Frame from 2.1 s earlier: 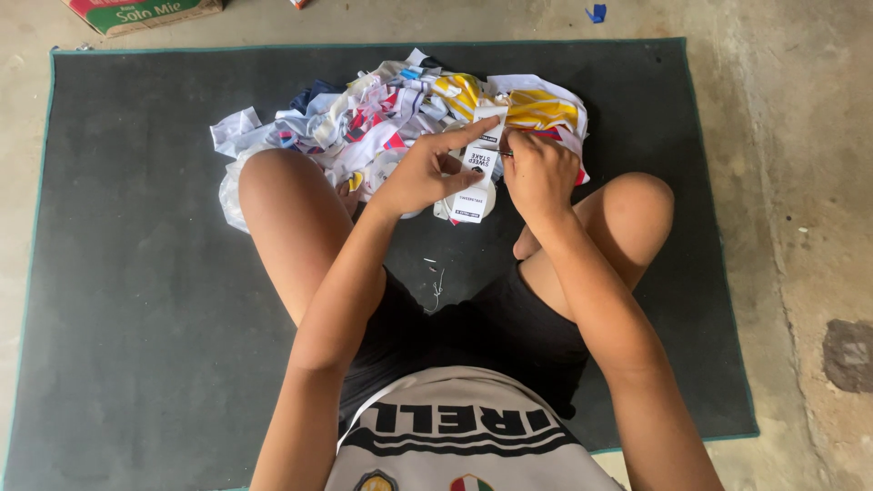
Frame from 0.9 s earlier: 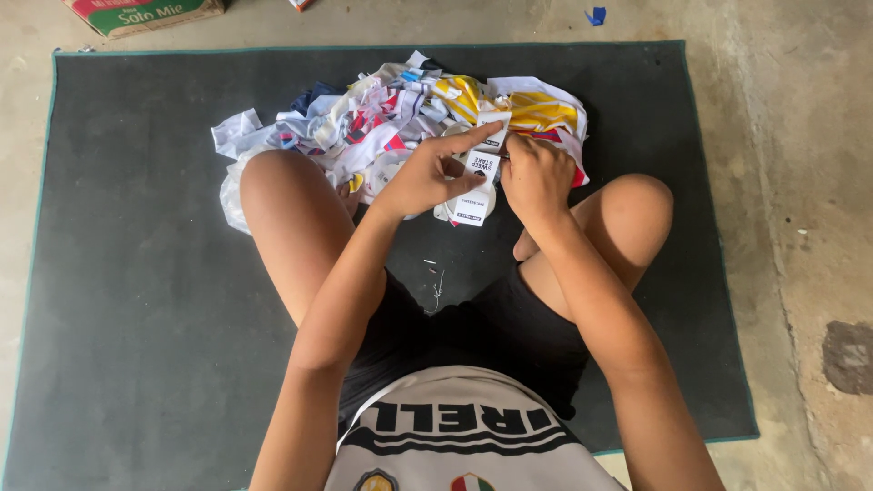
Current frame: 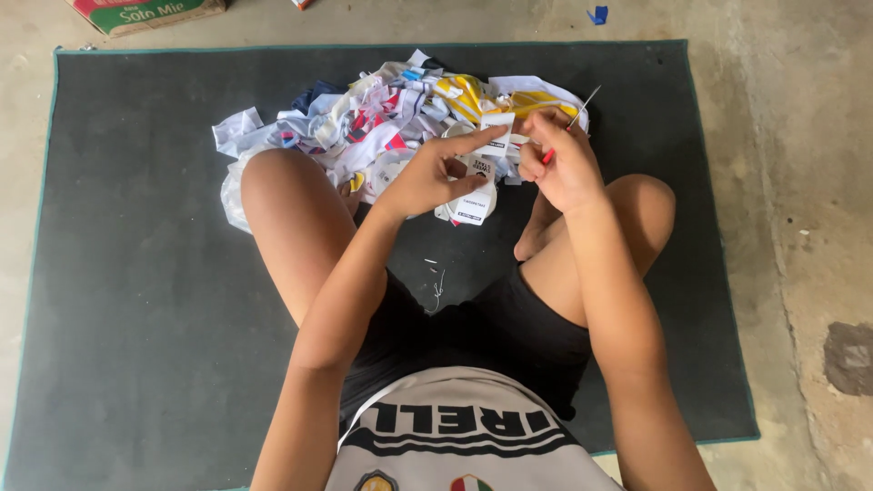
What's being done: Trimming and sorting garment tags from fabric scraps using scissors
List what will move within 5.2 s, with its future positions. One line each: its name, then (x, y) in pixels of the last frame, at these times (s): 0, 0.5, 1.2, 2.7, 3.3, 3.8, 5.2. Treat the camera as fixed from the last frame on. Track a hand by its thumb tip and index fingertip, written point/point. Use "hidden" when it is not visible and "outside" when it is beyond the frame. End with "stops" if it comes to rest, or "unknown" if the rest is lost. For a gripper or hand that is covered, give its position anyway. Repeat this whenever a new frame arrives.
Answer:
red-handled thread snips: (566, 128) (584, 117) (563, 108) (511, 110) (513, 112) (502, 116) hidden
short white printed label strip: (496, 135) (526, 109) (498, 119) (430, 124) (469, 132) (466, 131) (466, 121)
left hand: (484, 181)/(504, 129) (477, 170)/(498, 136) (425, 187)/(400, 166) (428, 95)/(422, 74) (473, 140)/(461, 79) (475, 149)/(467, 87) (471, 143)/(468, 93)
right hand: (537, 117)/(527, 121) (556, 87)/(546, 83) (527, 89)/(511, 90) (498, 120)/(493, 130) (507, 90)/(524, 104) (505, 106)/(509, 137) (511, 88)/(505, 127)

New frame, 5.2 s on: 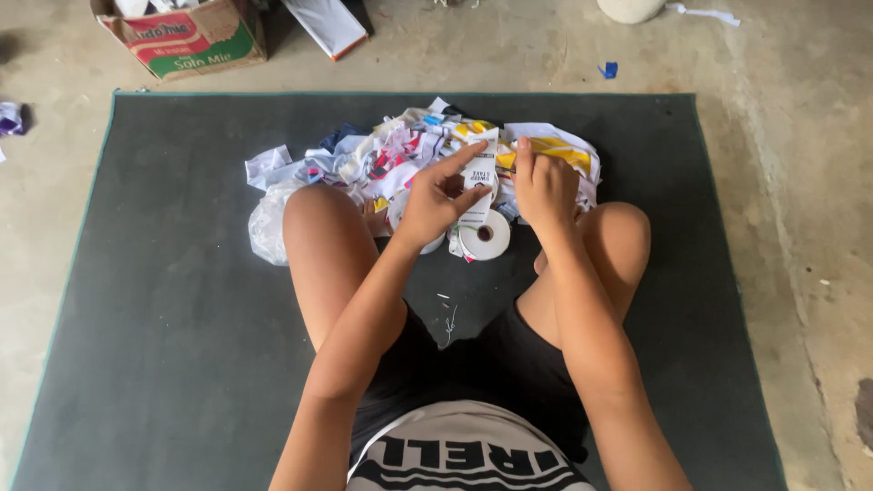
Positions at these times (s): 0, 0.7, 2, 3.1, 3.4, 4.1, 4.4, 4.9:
left hand: (485, 189)/(484, 145) (495, 201)/(496, 156) (493, 202)/(496, 160) (495, 203)/(496, 154) stops

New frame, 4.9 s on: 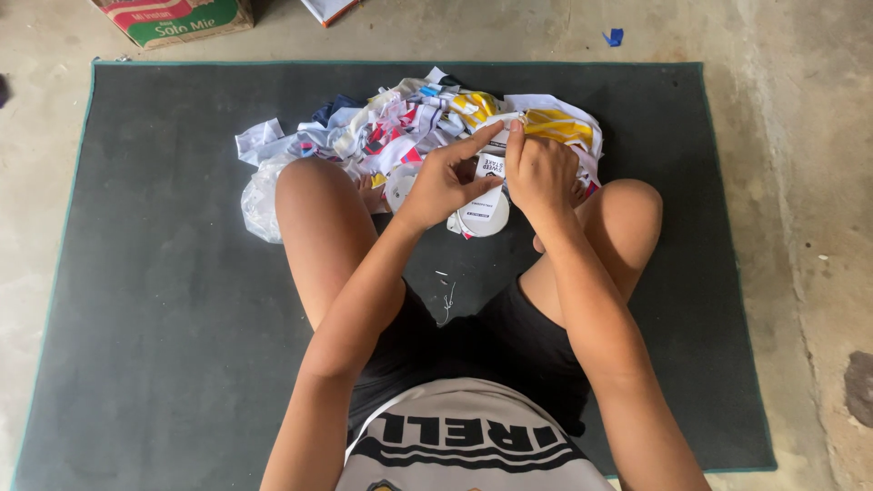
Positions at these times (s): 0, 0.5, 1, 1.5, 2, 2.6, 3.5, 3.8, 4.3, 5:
red-handled thread snips: hidden (532, 139) (539, 143) (557, 137) (555, 141) (563, 140) (562, 147) (540, 156) (527, 184) (524, 191)
short white printed label strip: (496, 135) (492, 126) (493, 129) (512, 127) (511, 132) (517, 138) (514, 143) (493, 144) (469, 143) (468, 148)
white garment tag: hidden (480, 185) (479, 186) (455, 167) (422, 138) (425, 190) hidden hidden hidden hidden
left hand: (498, 181)/(498, 130) (495, 178)/(492, 117) (494, 177)/(487, 113) (462, 149)/(459, 133) (430, 132)/(431, 128) (411, 197)/(409, 192) (466, 131)/(455, 121) (482, 127)/(479, 100) (464, 144)/(445, 92) (477, 158)/(450, 92)
right hand: (513, 123)/(519, 159) (562, 107)/(523, 161) (587, 103)/(497, 125) (598, 96)/(517, 120) (594, 101)/(516, 126) (600, 102)/(525, 131) (596, 104)/(520, 137) (575, 113)/(496, 145) (534, 135)/(484, 195) (524, 140)/(489, 199)

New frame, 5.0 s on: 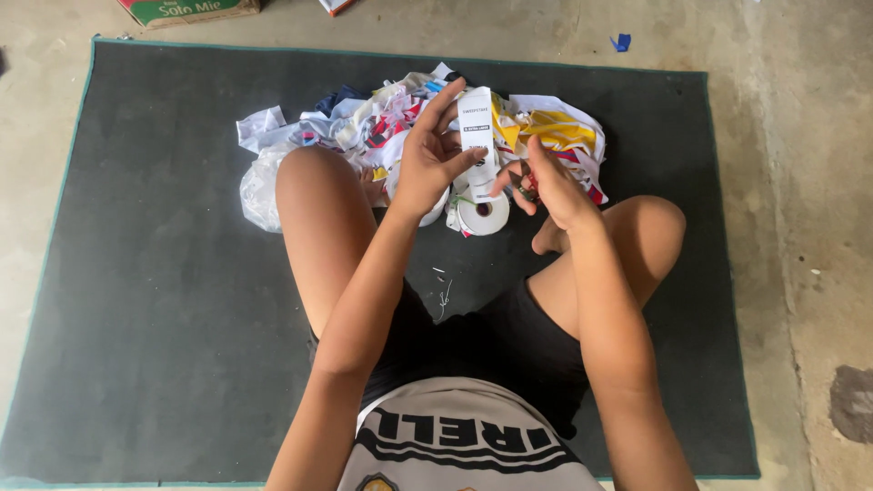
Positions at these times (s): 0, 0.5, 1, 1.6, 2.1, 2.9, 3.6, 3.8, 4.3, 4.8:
red-handled thread snips: (529, 188) (529, 161) hidden hidden hidden hidden hidden hidden hidden hidden
short white printed label strip: (476, 142) (495, 165) (502, 171) (503, 173) (503, 172) (502, 171) (505, 162) (507, 157) (508, 152) (509, 149)
left hand: (485, 153)/(460, 84) (501, 172)/(502, 126) (508, 181)/(509, 130) (508, 182)/(511, 131) (507, 182)/(510, 131) (508, 183)/(512, 130) (510, 185)/(514, 130) (511, 186)/(514, 131) (513, 188)/(517, 134) (516, 190)/(520, 135)
right hand: (533, 136)/(494, 195) (539, 131)/(537, 173) (530, 138)/(535, 174) stops

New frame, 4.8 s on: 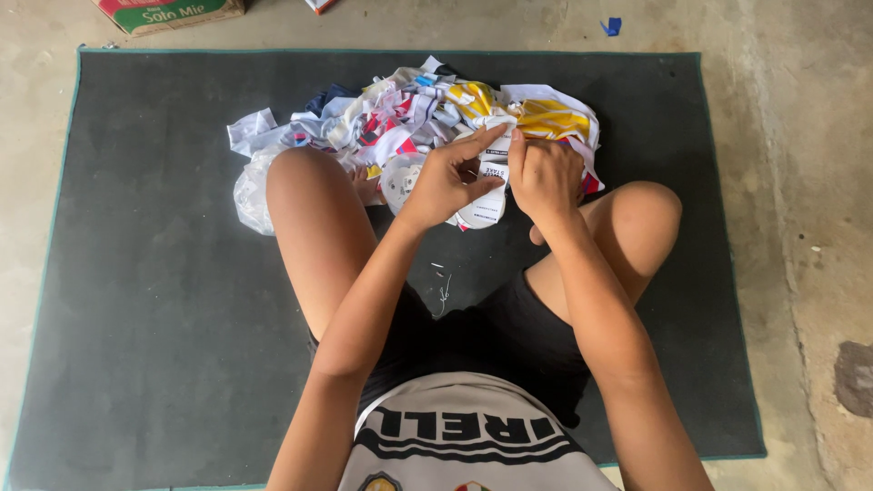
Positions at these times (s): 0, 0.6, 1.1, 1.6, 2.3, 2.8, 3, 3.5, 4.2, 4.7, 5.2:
red-handled thread snips: hidden hidden (536, 137) (572, 125) (593, 132) (608, 152) (606, 151) (580, 151) hidden hidden (511, 180)
short white printed label strip: (496, 142) (496, 139) (501, 150) (527, 136) (549, 140) (563, 154) (558, 154) (530, 163) hidden hidden hidden
white garment tag: hidden (488, 196) (485, 203) (464, 181) (412, 177) (409, 182) (407, 170) hidden hidden hidden hidden
long white printed label strip: hidden hidden hidden hidden hidden hidden hidden hidden (430, 215) (422, 231) (440, 210)
left hand: (505, 183)/(506, 127) (502, 182)/(504, 127) (502, 194)/(511, 142) (471, 167)/(478, 148) (408, 175)/(407, 167) (408, 180)/(407, 172) (409, 173)/(408, 160) (459, 164)/(457, 179) (455, 202)/(441, 193) (475, 197)/(482, 196) (484, 176)/(485, 180)
right hand: (515, 132)/(524, 171) (513, 132)/(524, 163) (517, 123)/(510, 148) (540, 113)/(546, 130) (562, 120)/(566, 133) (577, 135)/(582, 146) (569, 138)/(577, 147) (531, 139)/(535, 153) (486, 193)/(509, 202) (487, 183)/(487, 199) (491, 177)/(500, 185)

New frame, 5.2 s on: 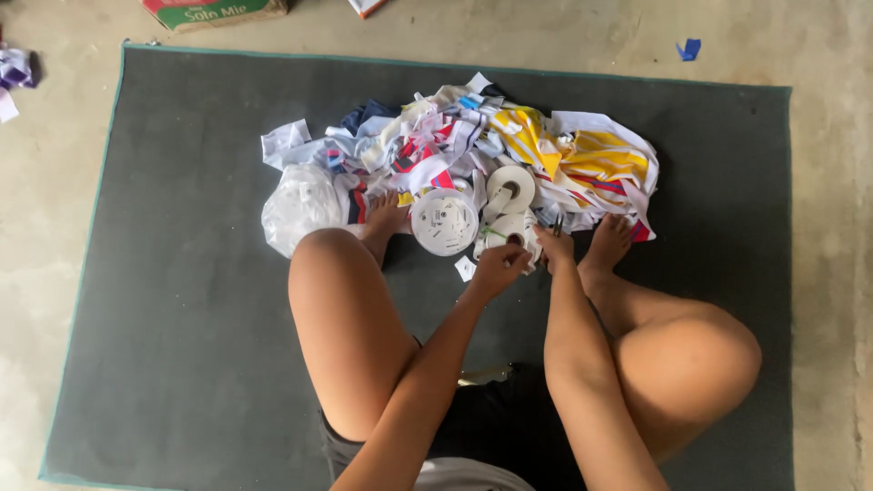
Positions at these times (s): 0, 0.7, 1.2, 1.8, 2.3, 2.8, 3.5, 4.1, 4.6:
red-handled thread snips: (554, 229) (541, 245) (531, 287) hidden hidden hidden hidden (619, 239) (620, 219)
long white printed label strip: (472, 263) (505, 241) (510, 267) (509, 278) (508, 252) (524, 260) (532, 350) (542, 342) (555, 297)
left hand: (529, 253)/(529, 256) (506, 255)/(505, 261) (502, 253)/(495, 237) (501, 215)/(505, 226) (518, 232)/(505, 225) (538, 249)/(529, 258) (593, 428)/(615, 375) outside (605, 407)/(654, 364)
right hand: (532, 224)/(541, 231) (547, 225)/(547, 231) (527, 248)/(509, 248) (521, 273)/(499, 274) (545, 239)/(540, 237) (541, 224)/(544, 218) (572, 220)/(578, 211) (597, 250)/(598, 237) (602, 224)/(604, 216)

